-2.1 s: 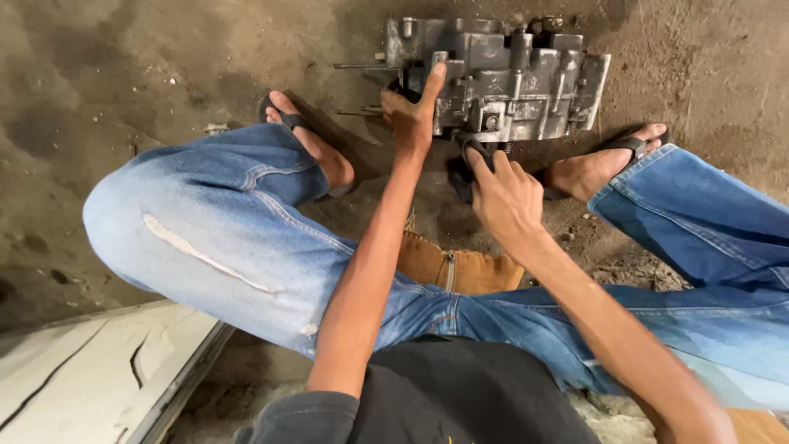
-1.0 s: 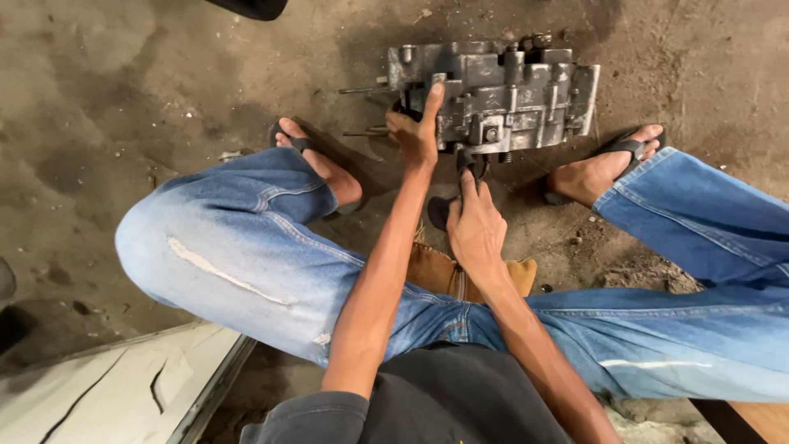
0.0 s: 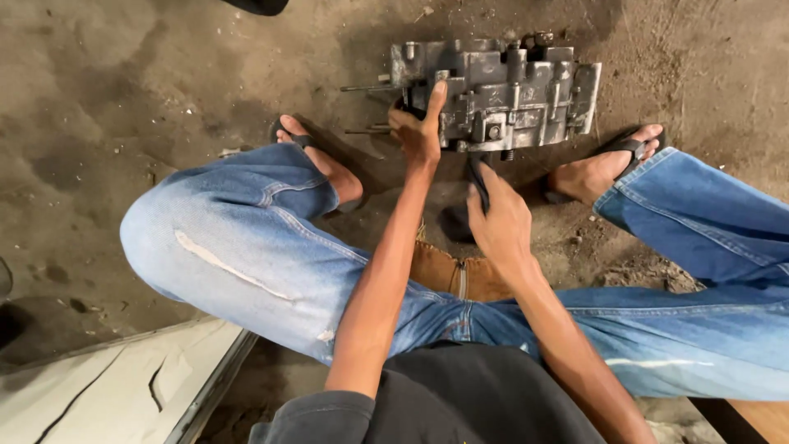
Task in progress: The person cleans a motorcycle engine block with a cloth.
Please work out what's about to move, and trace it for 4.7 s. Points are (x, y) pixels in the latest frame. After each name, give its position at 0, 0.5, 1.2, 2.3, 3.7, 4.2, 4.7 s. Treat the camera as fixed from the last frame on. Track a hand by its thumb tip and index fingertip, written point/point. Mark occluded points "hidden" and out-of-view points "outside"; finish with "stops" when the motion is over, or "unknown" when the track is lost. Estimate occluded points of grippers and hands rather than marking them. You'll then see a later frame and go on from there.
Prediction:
black cloth: (466, 203) (470, 191) (481, 193) (485, 142) (496, 160) (504, 169) (492, 161)
left hand: (440, 91)/(403, 102) (441, 84)/(410, 96) (440, 92)/(401, 103) (449, 86)/(403, 101) (450, 86)/(409, 98) (448, 87)/(404, 100) (460, 91)/(409, 102)
right hand: (474, 188)/(482, 164) (470, 199)/(475, 184) (492, 189)/(484, 174) (481, 146)/(491, 122) (498, 143)/(484, 111) (503, 159)/(507, 141) (502, 140)/(514, 130)

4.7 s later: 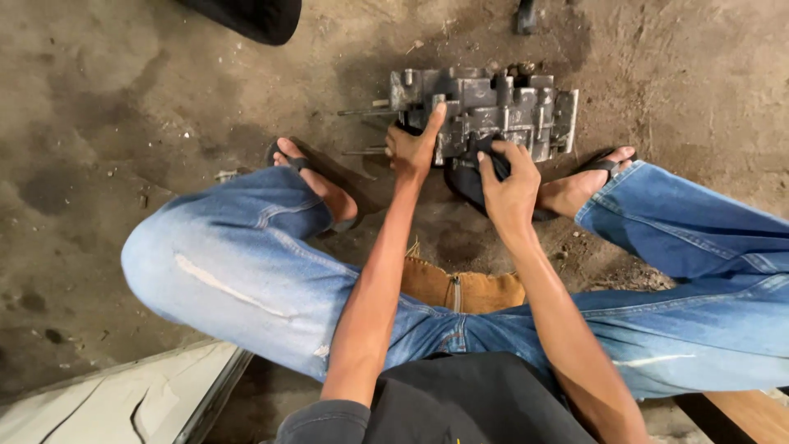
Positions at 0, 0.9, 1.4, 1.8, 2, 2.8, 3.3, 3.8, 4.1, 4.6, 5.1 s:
grey metal engine block: (483, 113) (510, 107) (512, 100) (510, 112) (509, 109) (516, 94) (514, 97) (511, 99) (507, 98) (505, 100) (502, 105)
black cloth: (475, 175) (544, 145) (531, 165) (538, 156) (541, 154) (561, 136) (561, 141) (559, 132) (539, 148) (535, 148) (533, 140)
left hand: (442, 112)/(394, 122) (497, 130)/(424, 130) (497, 117)/(415, 111) (477, 116)/(414, 114) (482, 118)/(415, 115) (523, 116)/(432, 98) (524, 113)/(435, 102) (520, 162)/(436, 103) (504, 158)/(425, 108) (496, 161)/(421, 113) (489, 167)/(428, 122)
right hand: (484, 155)/(494, 146) (535, 133)/(551, 135) (544, 145)/(562, 147) (537, 148)/(558, 135) (538, 143)/(557, 135) (564, 120)/(577, 126) (562, 130)/(576, 131) (561, 113)/(570, 117) (544, 134)/(558, 134) (537, 136)/(553, 130) (542, 101)/(564, 102)

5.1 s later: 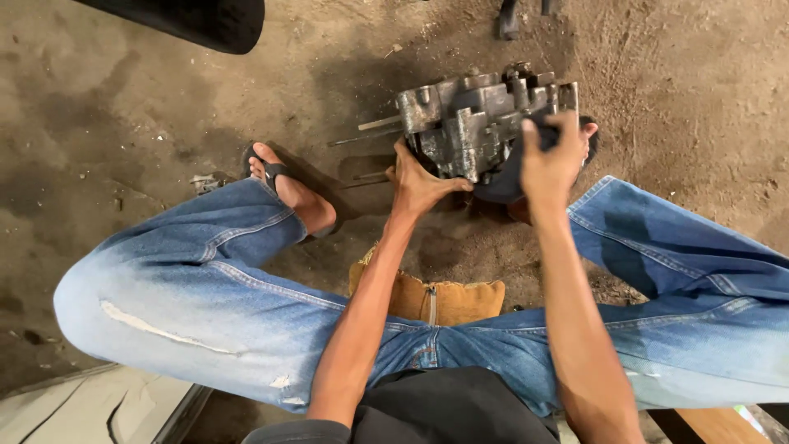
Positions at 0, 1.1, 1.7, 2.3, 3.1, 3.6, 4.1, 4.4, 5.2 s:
black cloth: (515, 163) (506, 167) (535, 203) (513, 176) (505, 166) (504, 154) (502, 156) (498, 159) (495, 158)
left hand: (472, 186)/(410, 136) (474, 180)/(409, 130) (469, 186)/(404, 130) (464, 184)/(395, 131) (466, 183)/(405, 129) (466, 182)/(403, 128) (465, 186)/(401, 131) stops
right hand: (525, 124)/(547, 125) (511, 149)/(526, 149) (557, 180)/(570, 182) (524, 143)/(530, 146) (503, 152)/(519, 152) (495, 139)/(513, 139) (492, 147)/(512, 147) (494, 143)/(516, 143) (490, 150)/(509, 149)

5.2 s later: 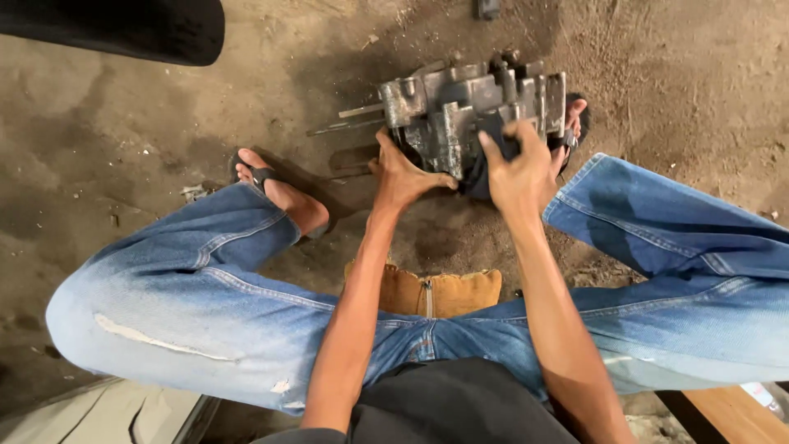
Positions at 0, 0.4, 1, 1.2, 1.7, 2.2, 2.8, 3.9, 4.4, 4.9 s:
black cloth: (488, 148) (488, 144) (491, 150) (487, 169) (485, 167) (487, 162) (492, 126) (497, 162) (505, 178) (500, 160)
right hand: (483, 139)/(502, 138) (486, 114)/(504, 118) (488, 126)/(508, 124) (488, 145)/(502, 152) (488, 144)/(506, 149) (486, 140)/(502, 143) (478, 113)/(499, 118) (491, 150)/(517, 148) (515, 151)/(523, 149) (510, 128)/(527, 133)

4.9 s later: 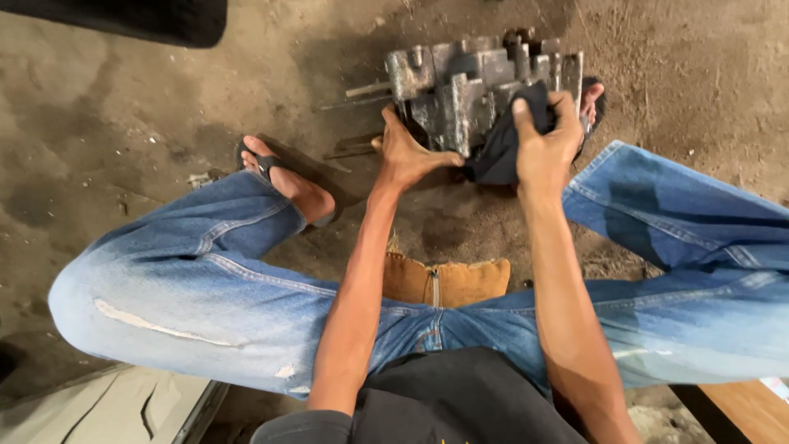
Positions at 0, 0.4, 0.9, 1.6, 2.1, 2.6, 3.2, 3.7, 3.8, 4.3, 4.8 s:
black cloth: (507, 137) (479, 146) (491, 188) (483, 156) (480, 129) (478, 205) (466, 166) (471, 135) (471, 143) (460, 152) (467, 163)
left hand: (461, 160)/(398, 104) (461, 157)/(394, 103) (456, 160)/(386, 108) (457, 159)/(394, 107) (462, 160)/(396, 106) (468, 158)/(398, 104) (457, 162)/(397, 108) (450, 158)/(390, 109) (452, 147)/(395, 110) (438, 143)/(374, 115) (447, 141)/(393, 112)
right hand: (517, 103)/(534, 109) (476, 147)/(491, 147) (495, 148)/(512, 142) (478, 156)/(488, 143) (475, 134)/(485, 123) (490, 180)/(503, 178) (477, 175)/(477, 138) (477, 162)/(477, 121) (476, 170)/(482, 136) (475, 174)/(469, 136) (485, 182)/(477, 141)

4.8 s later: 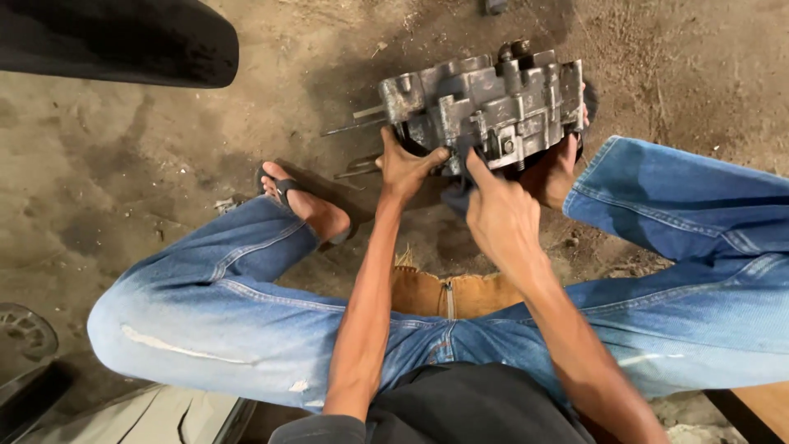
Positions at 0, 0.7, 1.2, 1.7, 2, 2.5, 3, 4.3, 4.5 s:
black cloth: (462, 173) (452, 163) (456, 123) (460, 133) (464, 162) (455, 151) (467, 129) (464, 169) (469, 121)
right hand: (480, 190)/(470, 151) (469, 162)/(462, 122) (471, 143)/(465, 101) (470, 158)/(468, 118) (476, 187)/(468, 152) (474, 174)/(466, 131) (470, 156)/(466, 116) (475, 174)/(468, 137) (464, 150)/(463, 110)

